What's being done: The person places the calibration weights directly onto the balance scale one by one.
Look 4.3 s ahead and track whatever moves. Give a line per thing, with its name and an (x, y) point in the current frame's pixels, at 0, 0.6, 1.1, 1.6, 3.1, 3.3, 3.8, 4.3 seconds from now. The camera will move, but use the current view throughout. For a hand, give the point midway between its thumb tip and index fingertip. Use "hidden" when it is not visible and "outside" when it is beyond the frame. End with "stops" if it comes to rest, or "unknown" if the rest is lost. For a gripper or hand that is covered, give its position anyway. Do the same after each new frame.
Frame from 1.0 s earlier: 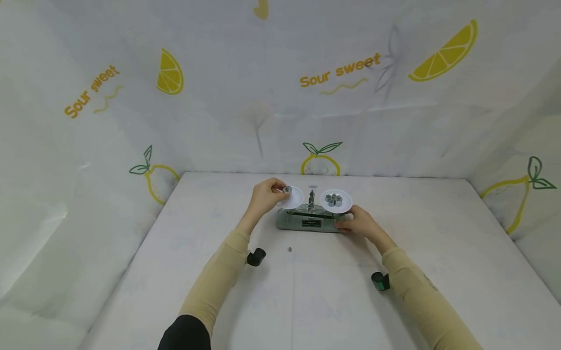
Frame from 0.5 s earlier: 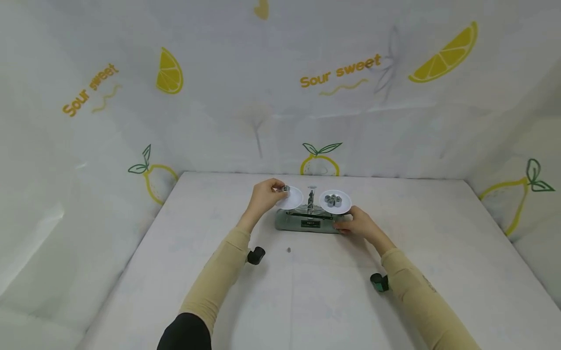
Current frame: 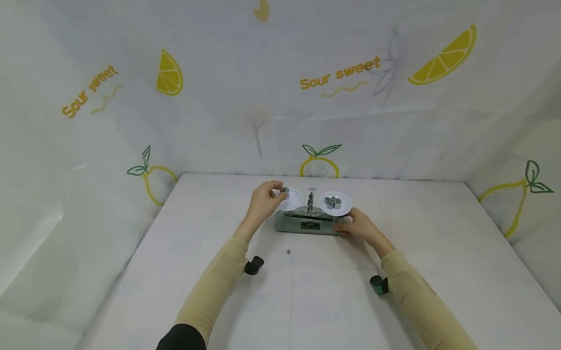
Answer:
tiny silver calibration weight: (288, 252) (288, 252) (288, 252) (288, 251) (280, 233) (277, 227) (277, 204) (284, 200)
left hand: (292, 190) (297, 222) (295, 241) (294, 250) (286, 234) (284, 228) (284, 206) (289, 201)

